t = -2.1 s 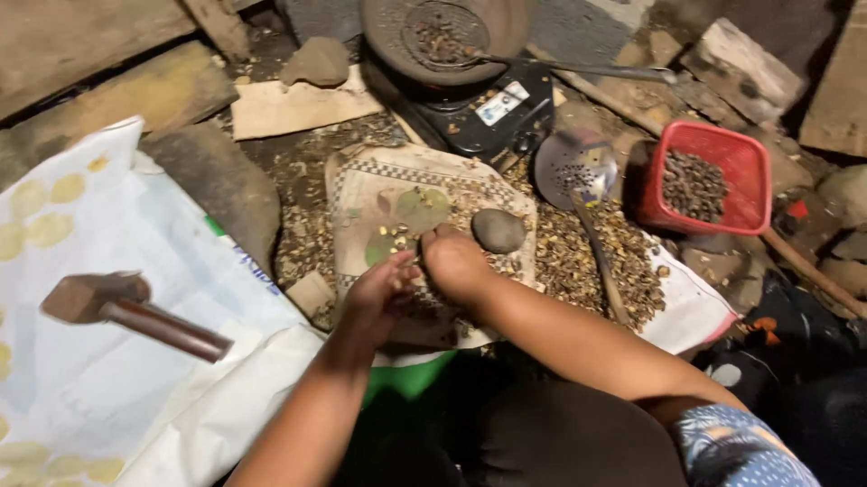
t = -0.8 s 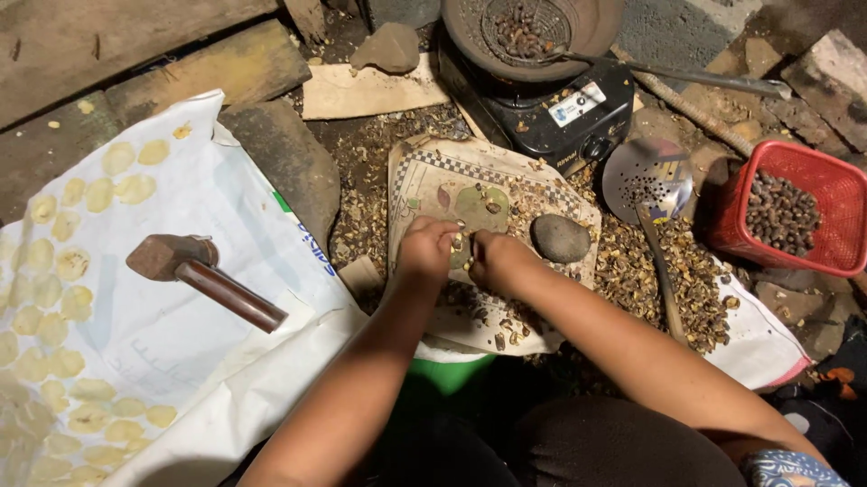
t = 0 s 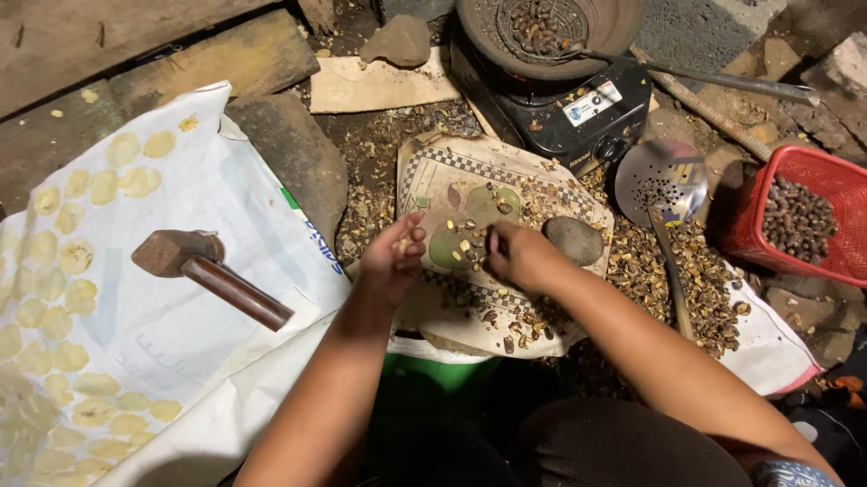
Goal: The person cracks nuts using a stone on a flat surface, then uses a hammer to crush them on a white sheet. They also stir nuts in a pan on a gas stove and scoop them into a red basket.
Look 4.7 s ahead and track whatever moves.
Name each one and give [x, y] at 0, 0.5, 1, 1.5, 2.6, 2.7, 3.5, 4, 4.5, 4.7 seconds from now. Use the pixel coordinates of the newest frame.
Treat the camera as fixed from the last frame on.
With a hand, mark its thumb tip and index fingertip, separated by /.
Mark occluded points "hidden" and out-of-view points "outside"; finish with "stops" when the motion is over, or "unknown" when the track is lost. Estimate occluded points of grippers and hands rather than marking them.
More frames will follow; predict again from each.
metal hammer with brown handle: [196, 268] [196, 268] [196, 268] [196, 268] [169, 250] [204, 234] [245, 166] [202, 145] [248, 185] [215, 152]
handful of pale nut kernels: [409, 246] [427, 244] [452, 239] [475, 260] hidden hidden hidden hidden hidden hidden
left hand: [408, 217]/[422, 217] [448, 242]/[451, 232] [455, 245]/[453, 241] [465, 240]/[484, 235] [143, 229]/[142, 218] [185, 213]/[187, 201] [227, 206]/[221, 194] [242, 198]/[236, 193] [224, 209]/[215, 200] [208, 214]/[207, 206]
right hand: [495, 264]/[496, 254] [483, 235]/[481, 230] [522, 288]/[522, 277] [526, 262]/[529, 258] [199, 265]/[221, 241] [231, 252]/[260, 223] [257, 187]/[294, 175] [231, 165]/[267, 162] [266, 200]/[295, 183] [233, 179]/[274, 165]

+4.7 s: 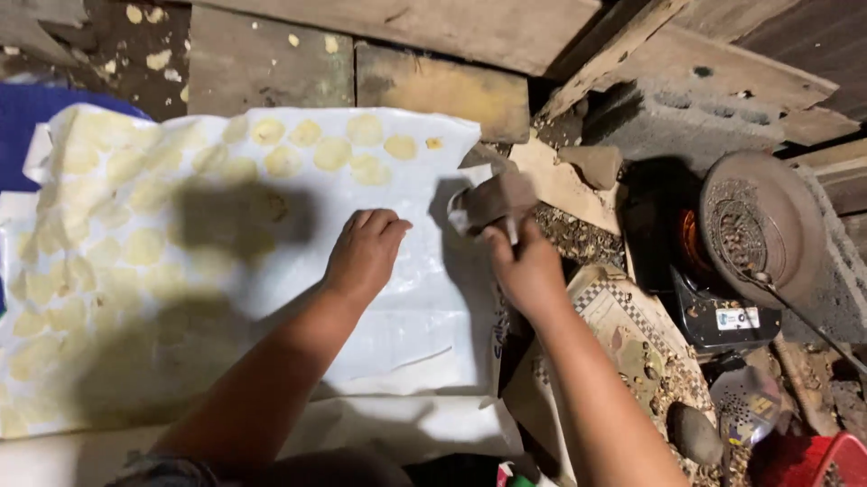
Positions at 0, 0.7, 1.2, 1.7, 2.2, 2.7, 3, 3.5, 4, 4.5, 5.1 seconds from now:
metal hammer with brown handle: [504, 219] [499, 230] [485, 216] [486, 209] [511, 202] [506, 168] [475, 193] [494, 194] [464, 238] [634, 164] [484, 208]
left hand: [405, 234]/[409, 226] [422, 224]/[421, 218] [423, 227]/[425, 210] [414, 224]/[416, 215] [427, 209]/[422, 203] [409, 221]/[409, 210] [407, 220]/[410, 214] [418, 227]/[417, 219] [396, 234]/[400, 226] [405, 223]/[410, 198] [386, 237]/[382, 218]
right hand: [477, 237]/[506, 238] [478, 246]/[498, 251] [474, 232]/[494, 229] [468, 227]/[493, 225] [493, 223]/[513, 230] [487, 186]/[513, 193] [466, 204]/[487, 205] [472, 210]/[492, 210] [455, 249]/[481, 245] [572, 207]/[584, 223] [457, 223]/[486, 221]

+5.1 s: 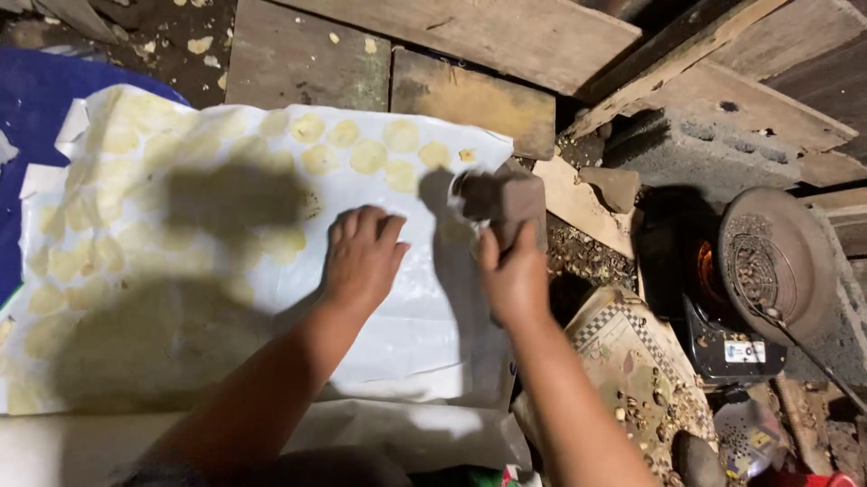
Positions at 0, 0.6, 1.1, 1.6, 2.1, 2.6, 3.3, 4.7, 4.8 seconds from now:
metal hammer with brown handle: [504, 219] [499, 213] [478, 188] [691, 84] [492, 170] [496, 170] [475, 225] [463, 263] [463, 263]
left hand: [404, 239]/[402, 220] [429, 200]/[429, 193] [406, 214]/[406, 198] [439, 186]/[434, 184] [404, 233]/[398, 218] [408, 229]/[403, 215] [400, 257]/[399, 223] [57, 440]/[54, 373] [76, 423]/[88, 352]
right hand: [476, 231]/[502, 232] [481, 231]/[501, 234] [461, 213]/[486, 215] [621, 133]/[634, 139] [477, 188]/[502, 187] [477, 192]/[503, 195] [457, 242]/[483, 234] outside outside

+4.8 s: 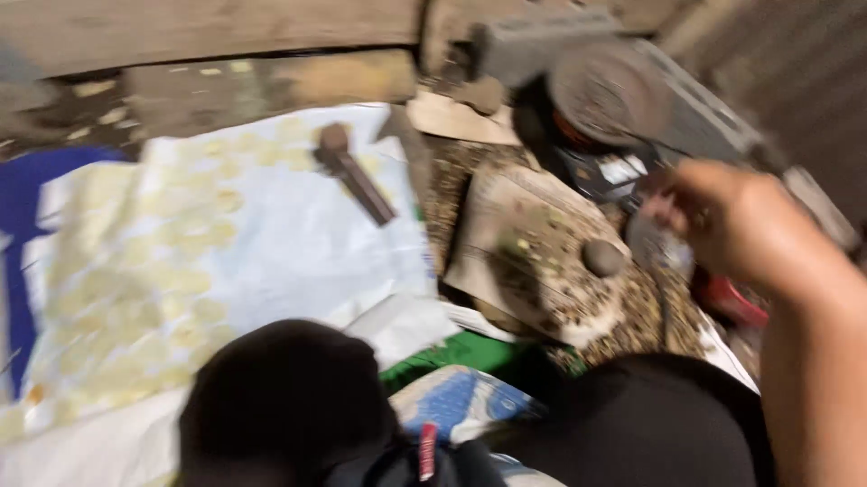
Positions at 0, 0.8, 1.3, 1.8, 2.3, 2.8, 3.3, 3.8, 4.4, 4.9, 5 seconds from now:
metal hammer with brown handle: [348, 168] [348, 168] [348, 168] [348, 168] [348, 168] [348, 168] [358, 159] [355, 145] [351, 171] [352, 92] [371, 60]
right hand: [671, 217]/[655, 199] [560, 266]/[560, 255] [541, 246]/[541, 243] [594, 249]/[586, 248] [576, 258]/[580, 255] [543, 216]/[537, 205] [356, 174]/[375, 158] [336, 156]/[363, 145] [335, 181]/[354, 186] [339, 111]/[354, 119] [350, 104]/[376, 115]

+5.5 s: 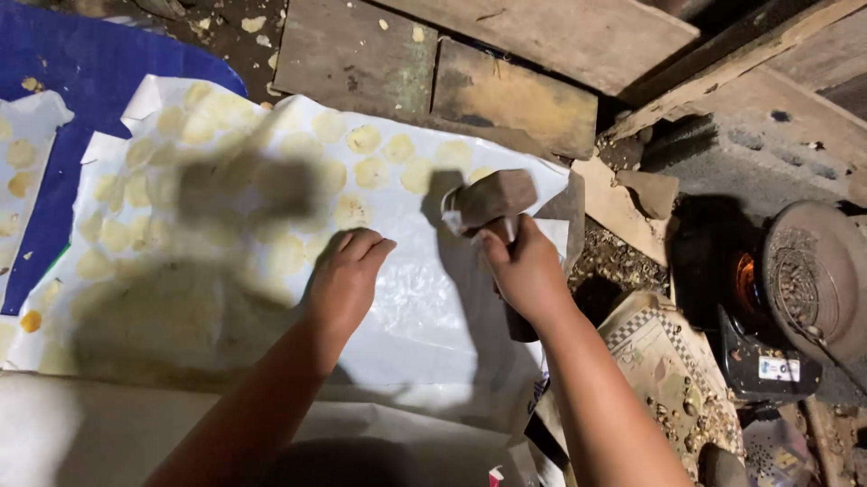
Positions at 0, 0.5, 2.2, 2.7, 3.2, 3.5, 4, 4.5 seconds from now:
metal hammer with brown handle: [501, 226] [548, 226] [503, 276] stops
perforated metal skimmer ladle: [778, 463] [778, 463] [778, 463] [778, 463] [703, 485] outside outside [776, 327]
long-handled wire mesh strainer: [814, 335] [814, 335] [814, 335] [864, 430] outside outside outside outside
left hand: [386, 255]/[391, 245] [434, 244]/[438, 240] [338, 197]/[343, 176] unknown
right hand: [481, 237]/[504, 239] [523, 242]/[535, 246] [816, 412]/[810, 411] outside outside outside outside [811, 406]/[804, 391]

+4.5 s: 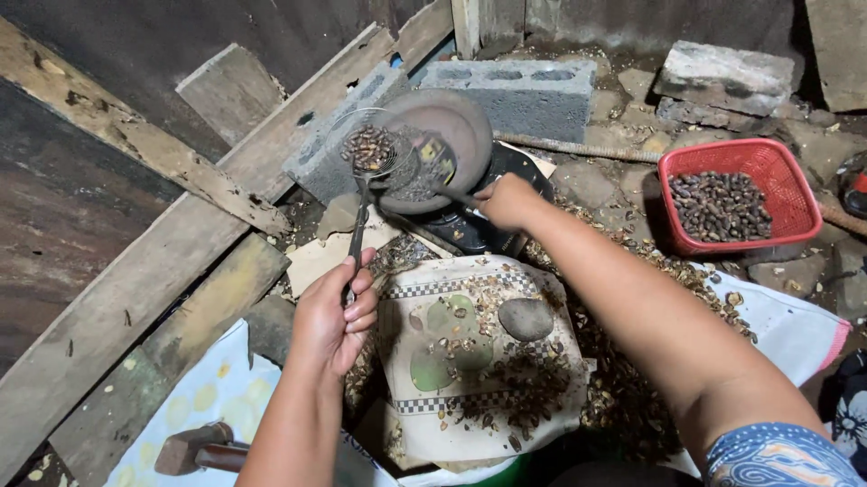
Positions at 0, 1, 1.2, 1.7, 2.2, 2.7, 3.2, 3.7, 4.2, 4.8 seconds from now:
perforated metal skimmer ladle: [436, 183] [464, 132] [463, 123] [785, 190] [723, 225] [700, 225] [692, 225] [690, 220] [696, 215] [680, 204]
long-handled wire mesh strainer: [366, 185] [415, 196] [419, 195] [403, 181] stops
left hand: [348, 260]/[370, 250] [399, 256]/[418, 259] [366, 265]/[412, 271] [458, 426]/[422, 361] [456, 421]/[423, 356] [451, 413]/[421, 353] [449, 403]/[420, 348] [444, 405]/[416, 347] [446, 401]/[414, 341] [330, 272]/[365, 272]
right hand: [480, 207]/[475, 199] [525, 204]/[511, 177] [537, 213]/[516, 173] [779, 308]/[800, 273] [736, 274]/[739, 280] [704, 244]/[715, 274] [696, 236]/[698, 278] [699, 268]/[683, 268] [721, 275]/[710, 272] [729, 282]/[722, 263]

